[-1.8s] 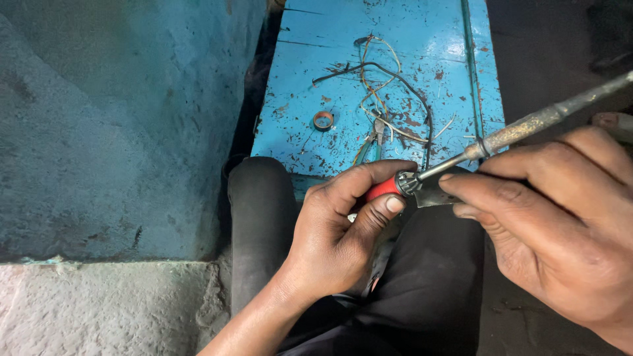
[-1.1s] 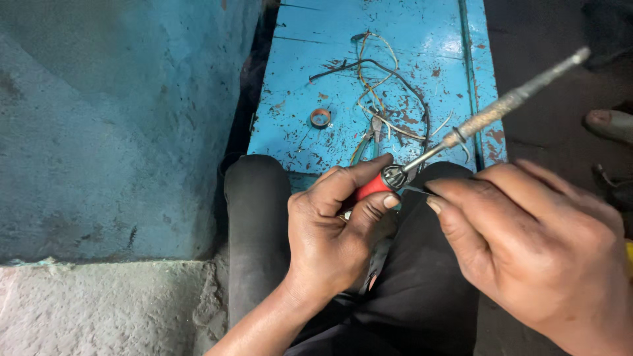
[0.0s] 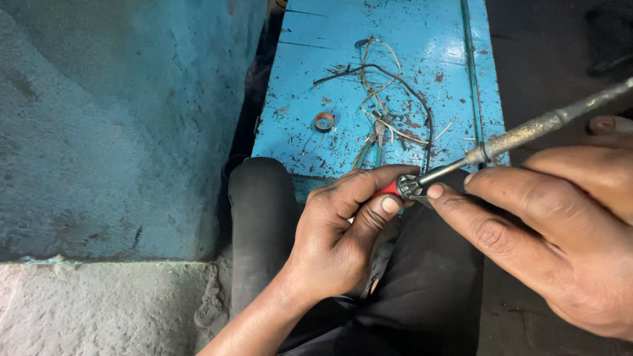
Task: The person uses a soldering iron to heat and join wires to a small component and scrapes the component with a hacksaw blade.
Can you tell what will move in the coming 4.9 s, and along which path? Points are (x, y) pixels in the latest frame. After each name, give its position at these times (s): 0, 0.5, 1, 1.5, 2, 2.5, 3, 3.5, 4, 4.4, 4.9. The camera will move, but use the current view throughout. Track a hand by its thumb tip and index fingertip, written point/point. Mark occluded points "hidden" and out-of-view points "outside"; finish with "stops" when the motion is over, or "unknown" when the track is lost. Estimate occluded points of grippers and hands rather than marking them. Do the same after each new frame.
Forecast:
red-handled soldering iron: (441, 172) (447, 174) (441, 168) (437, 169) (423, 160) (445, 170) (457, 176) (456, 169) (448, 165) stops
piece of hacksaw blade: (427, 203) (440, 212) (446, 206) (438, 196) (434, 195) (454, 212) (436, 203) (438, 201) (427, 193) (427, 194) (446, 194)
left hand: (398, 198)/(410, 169) (411, 198)/(416, 170) (403, 199)/(410, 173) (406, 204)/(398, 164) (401, 202)/(393, 162) (408, 200)/(418, 171) (415, 202)/(425, 172) (414, 195)/(422, 166) (410, 193)/(414, 160) (409, 194)/(416, 163) (409, 190)/(414, 157)
right hand: (466, 223)/(442, 194) (461, 216)/(437, 187) (459, 211)/(438, 186) (444, 199)/(444, 173) (454, 202)/(454, 176) (511, 237)/(465, 196) (490, 224)/(446, 205) (486, 228)/(447, 198) (485, 215)/(442, 189) (480, 222)/(446, 184) (498, 221)/(456, 191)

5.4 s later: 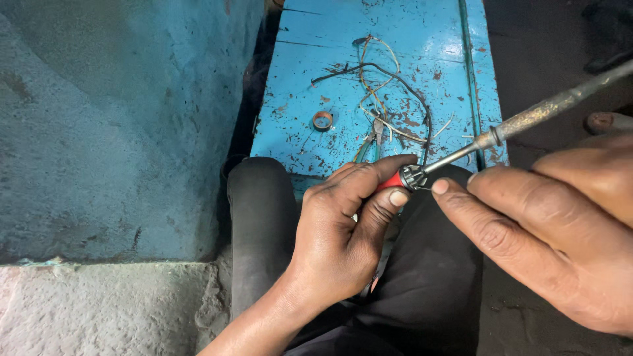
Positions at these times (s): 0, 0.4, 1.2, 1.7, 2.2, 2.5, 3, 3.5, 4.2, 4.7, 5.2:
red-handled soldering iron: (447, 160) (447, 165) (442, 161) (439, 164) (425, 156) (433, 161) (445, 163) (436, 172) (442, 166) (442, 168) (440, 171)
piece of hacksaw blade: (427, 189) (433, 197) (444, 199) (443, 195) (463, 194) (449, 194) (425, 189) (434, 201) (438, 198) (438, 201) (438, 205)
left hand: (408, 190)/(409, 158) (408, 194)/(411, 165) (403, 193)/(405, 160) (406, 204)/(397, 159) (396, 193)/(396, 157) (392, 188)/(407, 166) (404, 188)/(408, 165) (405, 188)/(407, 167) (402, 188)/(408, 168) (403, 192)/(409, 169) (403, 195)/(407, 171)
right hand: (486, 222)/(452, 193) (473, 210)/(439, 182) (468, 207)/(444, 182) (440, 201)/(443, 172) (458, 206)/(457, 163) (482, 207)/(457, 181) (477, 224)/(441, 183) (455, 205)/(432, 182) (458, 200)/(440, 179) (462, 203)/(431, 181) (447, 201)/(432, 178)

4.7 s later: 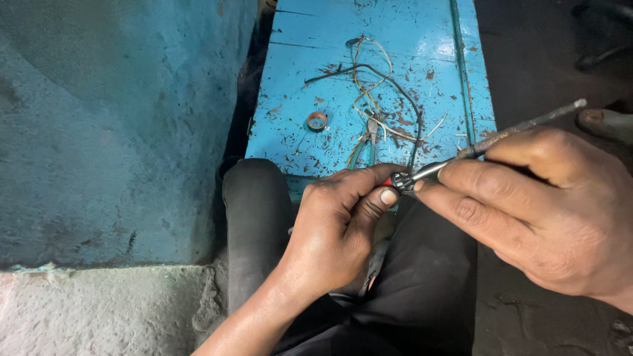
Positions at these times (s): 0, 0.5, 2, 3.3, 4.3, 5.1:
red-handled soldering iron: (433, 169) (431, 172) (432, 162) (432, 167) (397, 140) (410, 139)
piece of hacksaw blade: (429, 202) (429, 205) (450, 200) (444, 197) (470, 172) (457, 193)
left hand: (396, 193)/(400, 170) (395, 196)/(399, 172) (395, 194)/(400, 168) (399, 203)/(392, 164) (387, 185)/(387, 162) (391, 165)/(404, 169)
right hand: (453, 204)/(422, 182) (438, 202)/(422, 178) (451, 205)/(441, 173) (437, 204)/(441, 170) (480, 172)/(481, 161) (488, 174)/(473, 163)

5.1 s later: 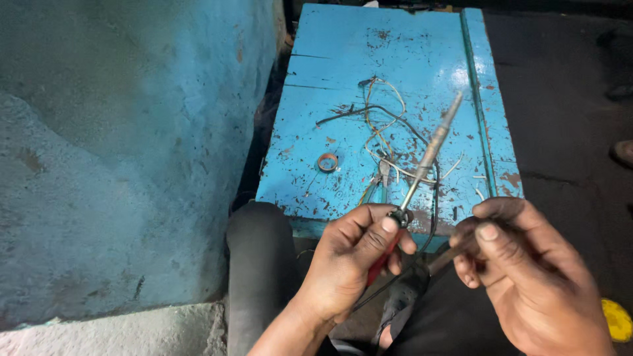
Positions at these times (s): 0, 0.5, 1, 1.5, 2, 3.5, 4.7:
red-handled soldering iron: (409, 194) (427, 224) (423, 223) (427, 226) (427, 228) (417, 220) (415, 215)
piece of hacksaw blade: (463, 247) (525, 251) (476, 250) (473, 256) (464, 257) (454, 267) (419, 263)
left hand: (391, 222)/(405, 224) (405, 253)/(406, 223) (400, 247)/(406, 217) (399, 247)/(409, 224) (398, 250)/(406, 225) (386, 239)/(409, 225) (398, 245)/(394, 220)
right hand: (494, 229)/(477, 216) (512, 254)/(549, 189) (492, 255)/(520, 226) (502, 290)/(504, 271) (472, 261)/(490, 256) (468, 305)/(475, 288) (430, 294)/(413, 272)

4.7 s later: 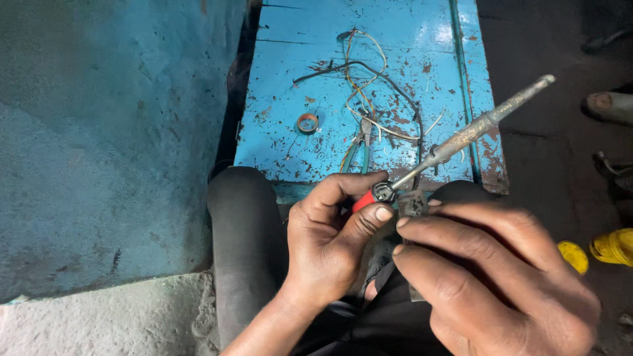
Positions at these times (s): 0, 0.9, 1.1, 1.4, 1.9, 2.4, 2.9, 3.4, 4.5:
red-handled soldering iron: (408, 177) (408, 177) (410, 176) (412, 176) (420, 180) (419, 185) (408, 179) (419, 184) (433, 192)
piece of hacksaw blade: (413, 229) (457, 256) (451, 257) (446, 257) (451, 249) (467, 244) (512, 224) (480, 223) (482, 217)
left hand: (389, 210)/(384, 183) (374, 198)/(397, 179) (373, 198)/(398, 180) (376, 199)/(400, 180) (391, 208)/(399, 185) (397, 217)/(390, 185) (373, 201)/(395, 181) (380, 207)/(403, 188) (391, 211)/(410, 193)
right hand: (424, 262)/(407, 239) (453, 301)/(455, 266) (455, 303)/(447, 273) (449, 300)/(439, 273) (439, 290)/(443, 260) (444, 238)/(464, 227) (564, 274)/(522, 235) (507, 256)/(483, 231) (509, 261)/(481, 231)

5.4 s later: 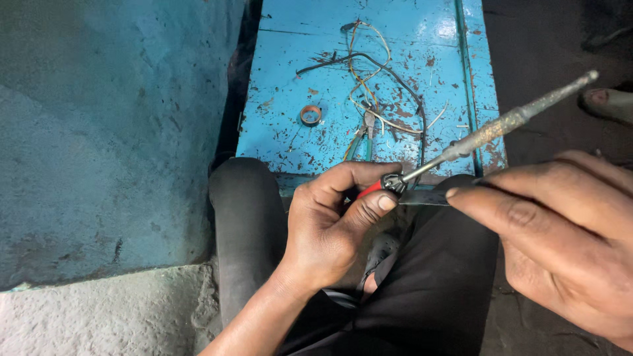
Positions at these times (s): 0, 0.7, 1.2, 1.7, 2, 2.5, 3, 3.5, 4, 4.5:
red-handled soldering iron: (422, 169) (419, 168) (429, 178) (436, 183) (434, 179) (442, 183) (445, 187) (442, 198) (445, 193) (452, 202)
piece of hacksaw blade: (445, 197) (475, 210) (482, 208) (468, 221) (477, 222) (470, 213) (472, 218) (462, 209) (536, 230) (506, 249)
left hand: (394, 198)/(398, 174) (385, 195)/(402, 171) (390, 201)/(409, 177) (392, 197)/(417, 181) (392, 197)/(414, 178) (403, 205)/(419, 180) (406, 210)/(420, 182) (409, 227)/(411, 191) (400, 215)/(425, 186) (400, 213)/(430, 196)
right hand: (491, 201)/(459, 184) (490, 216)/(496, 196) (475, 238)/(470, 220) (491, 265)/(458, 231) (498, 259)/(458, 228) (470, 233)/(470, 222) (467, 238)/(470, 228) (481, 225)/(495, 208) (518, 245)/(527, 238) (517, 300)/(504, 274)

